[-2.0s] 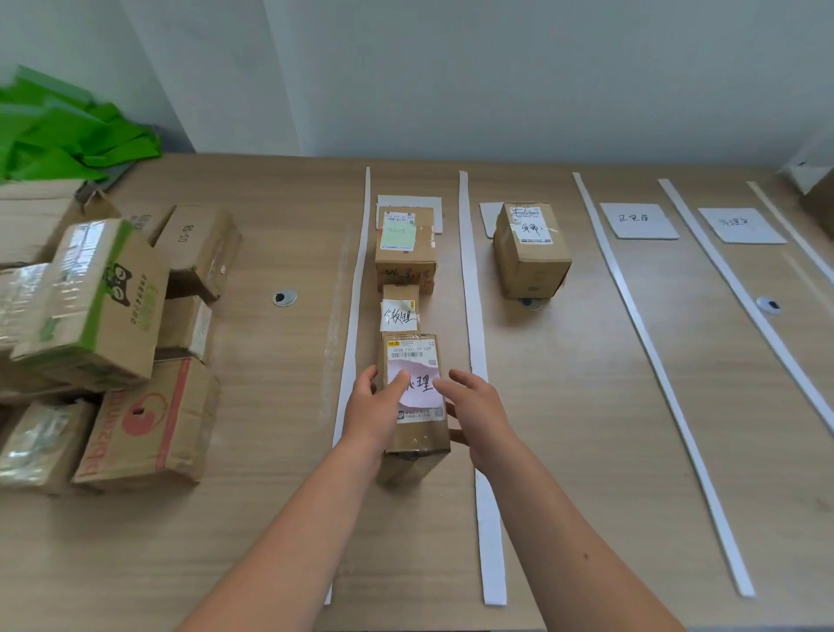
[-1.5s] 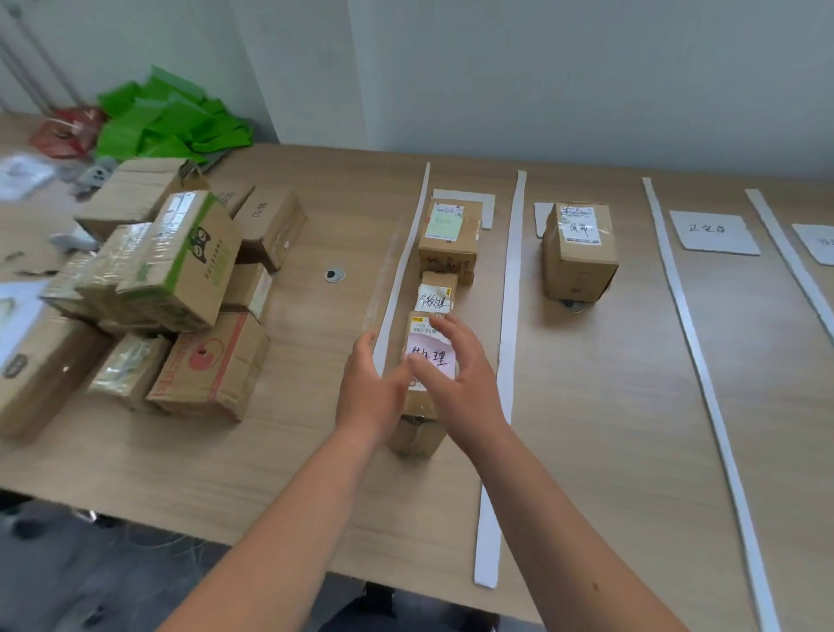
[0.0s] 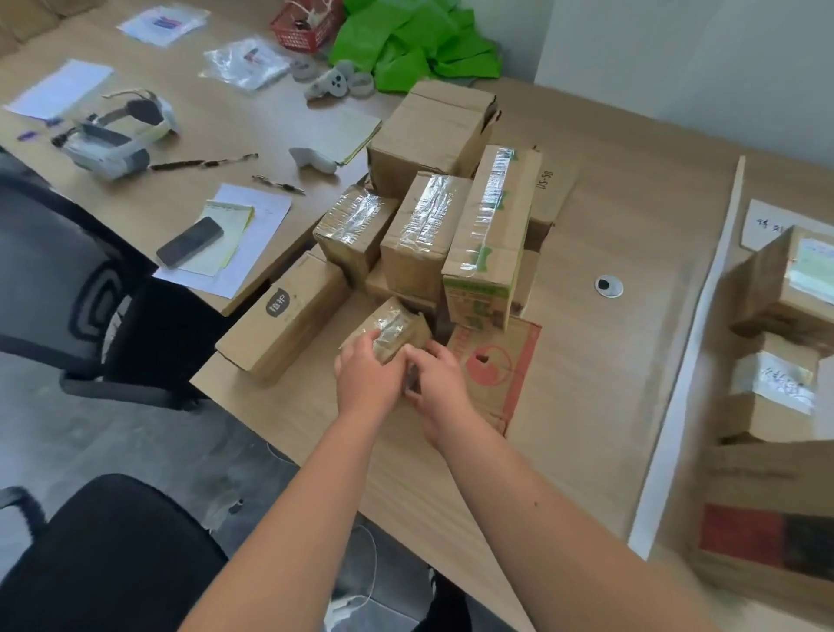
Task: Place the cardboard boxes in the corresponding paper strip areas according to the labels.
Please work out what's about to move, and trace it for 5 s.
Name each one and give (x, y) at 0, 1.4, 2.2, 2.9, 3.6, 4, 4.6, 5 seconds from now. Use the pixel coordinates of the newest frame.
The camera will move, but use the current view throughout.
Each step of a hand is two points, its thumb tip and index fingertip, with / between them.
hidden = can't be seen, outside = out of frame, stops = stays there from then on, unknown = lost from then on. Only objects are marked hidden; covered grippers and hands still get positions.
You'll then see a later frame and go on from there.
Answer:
small taped cardboard box labeled 已完成: (388, 339) (767, 454) outside outside outside outside hidden hidden
left hand: (399, 349)/(376, 332) (766, 447)/(726, 447) unknown
right hand: (401, 351)/(410, 342) outside/(814, 427) unknown

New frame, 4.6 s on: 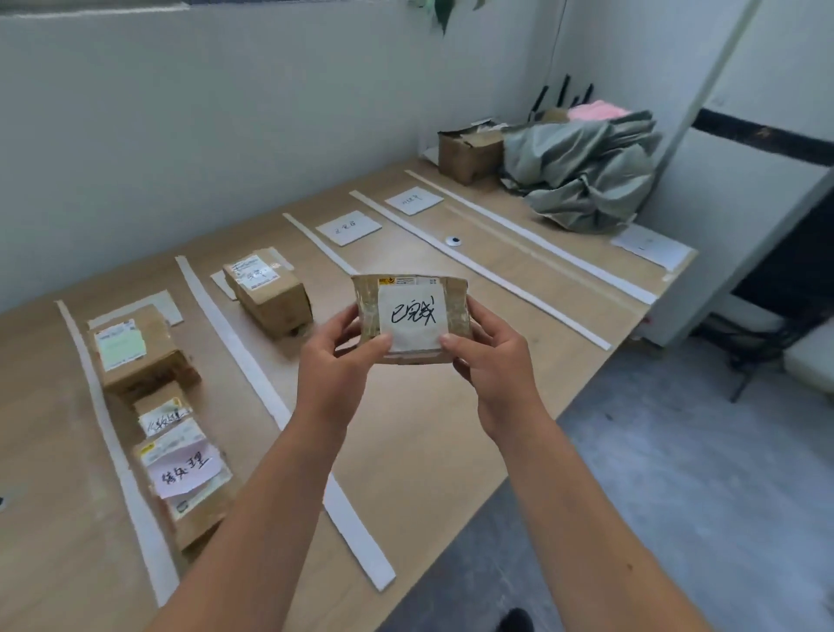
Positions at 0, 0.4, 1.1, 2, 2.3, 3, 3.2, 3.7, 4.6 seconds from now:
small taped cardboard box labeled 已完成: (412, 318) (569, 299) (559, 252) (452, 249) (443, 283) (367, 246) stops
left hand: (391, 336)/(365, 298) (577, 305)/(552, 273) (575, 240)/(556, 221) (470, 227)/(458, 215) (454, 265)/(446, 255) (370, 234)/(358, 233) (365, 228)/(353, 229) (371, 220)/(349, 226) (488, 186)/(441, 201)
right hand: (440, 348)/(444, 301) (625, 320)/(638, 279) (610, 249)/(611, 225) (492, 224)/(482, 213) (474, 255)/(462, 247) (393, 224)/(384, 221) (387, 221)/(379, 220) (394, 208)/(393, 206) (465, 207)/(450, 199)

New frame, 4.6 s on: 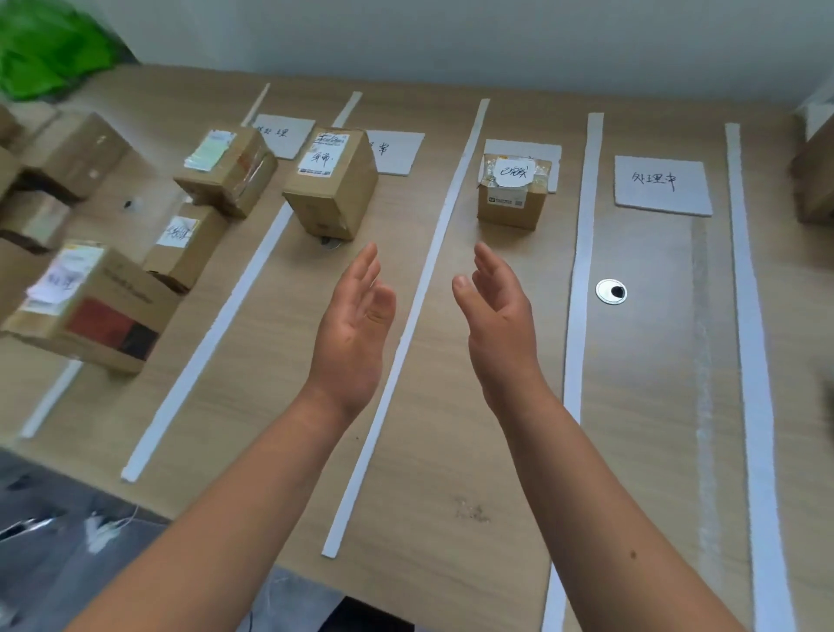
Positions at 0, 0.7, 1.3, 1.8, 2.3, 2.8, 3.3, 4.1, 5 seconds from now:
left hand: (397, 284)/(374, 235) outside outside outside outside outside outside outside outside
right hand: (459, 275)/(479, 239) outside outside outside outside outside outside outside outside

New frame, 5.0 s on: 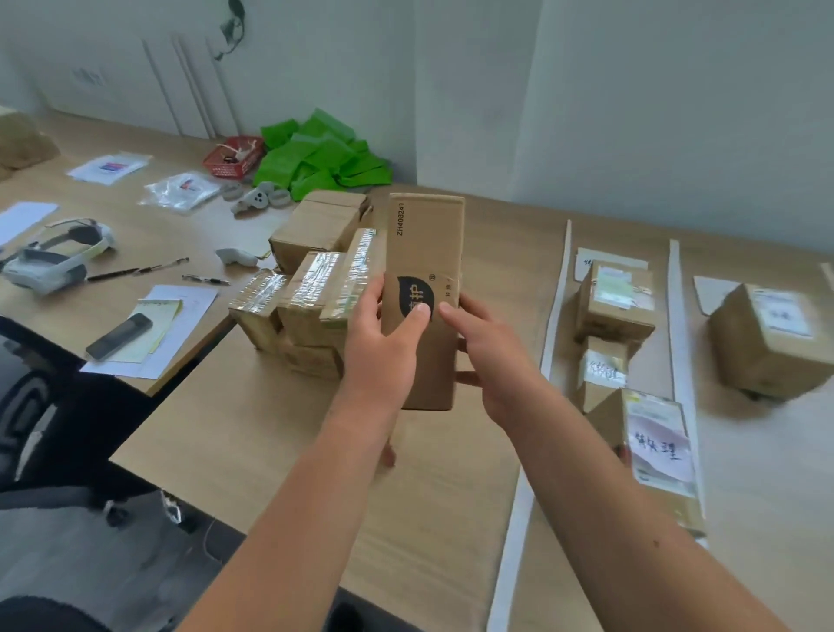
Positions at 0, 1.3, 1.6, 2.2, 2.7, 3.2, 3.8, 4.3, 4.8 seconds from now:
long narrow cardboard box with black leaf logo, labeled 处理中: (422, 301) outside outside outside outside outside outside outside outside
left hand: (420, 309)/(403, 273) outside outside outside outside outside outside outside outside
right hand: (444, 304)/(441, 294) outside outside outside outside outside outside outside unknown

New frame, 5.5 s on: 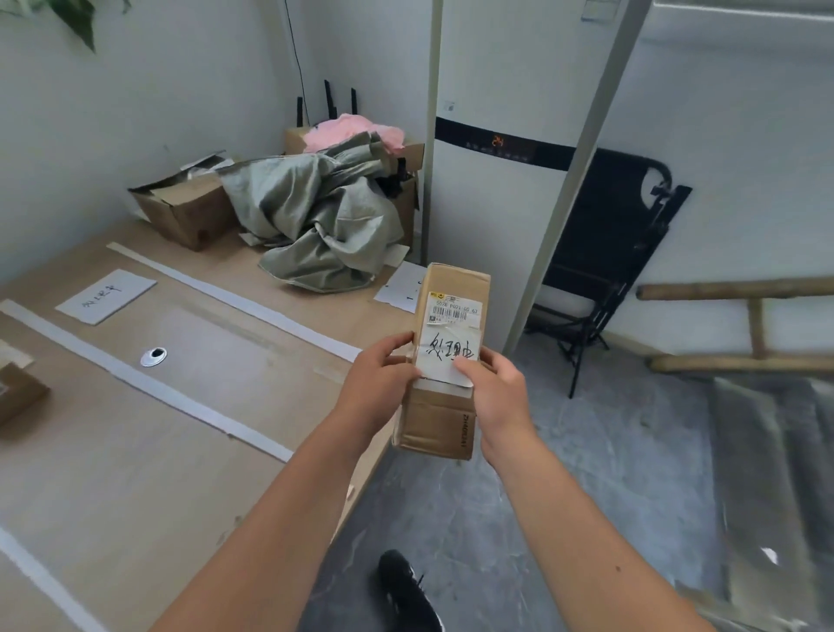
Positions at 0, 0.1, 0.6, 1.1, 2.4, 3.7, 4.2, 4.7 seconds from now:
long narrow cardboard box with black leaf logo, labeled 处理中: (443, 361) (437, 342) (367, 290) (269, 311) (195, 349) (138, 304) stops
left hand: (417, 375)/(417, 337) (406, 354)/(413, 317) (344, 286)/(341, 259) (261, 285)/(245, 276) (161, 327)/(151, 328) (94, 264)/(83, 282) (92, 214)/(78, 228) (49, 294)/(18, 305)
right hand: (456, 359)/(460, 346) (448, 335)/(451, 323) (374, 262)/(374, 255) (284, 270)/(276, 264) (176, 312)/(171, 312) (112, 251)/(126, 252) (118, 217)/(115, 221) (86, 273)/(56, 271)

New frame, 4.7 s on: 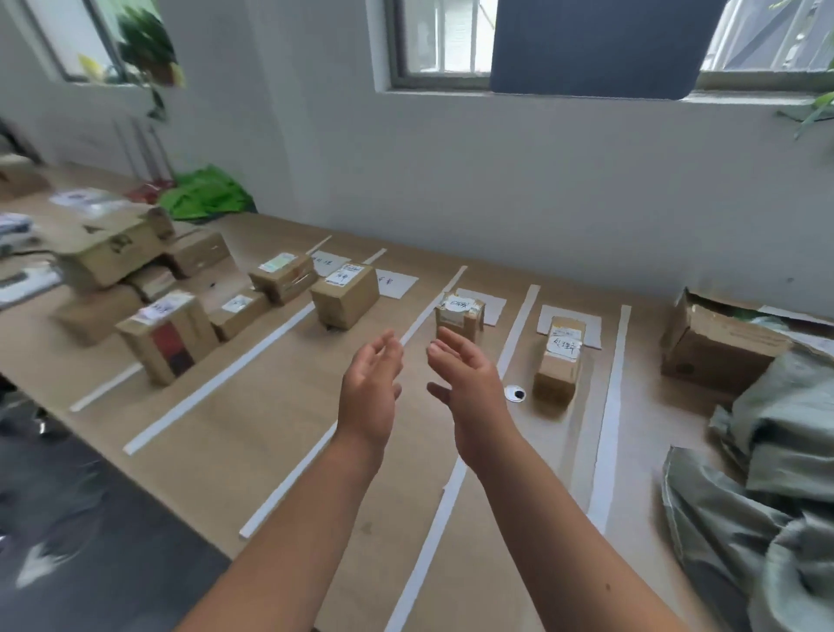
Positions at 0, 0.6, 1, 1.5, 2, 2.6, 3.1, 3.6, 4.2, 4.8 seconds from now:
cardboard box with red circular logo and stripe: (96, 314) (96, 314) (96, 314) (96, 314) (96, 314) (96, 314) (96, 314) (99, 311) (98, 317) (79, 335)
left hand: (396, 342)/(394, 330) outside outside outside outside outside (25, 279)/(35, 282) (70, 295)/(77, 299) (73, 306)/(83, 307) (51, 325)/(64, 324)
right hand: (427, 349)/(434, 330) outside/(10, 405) outside outside outside outside (43, 289)/(66, 291) (78, 297)/(109, 304) (73, 301)/(93, 306) (55, 324)/(73, 323)

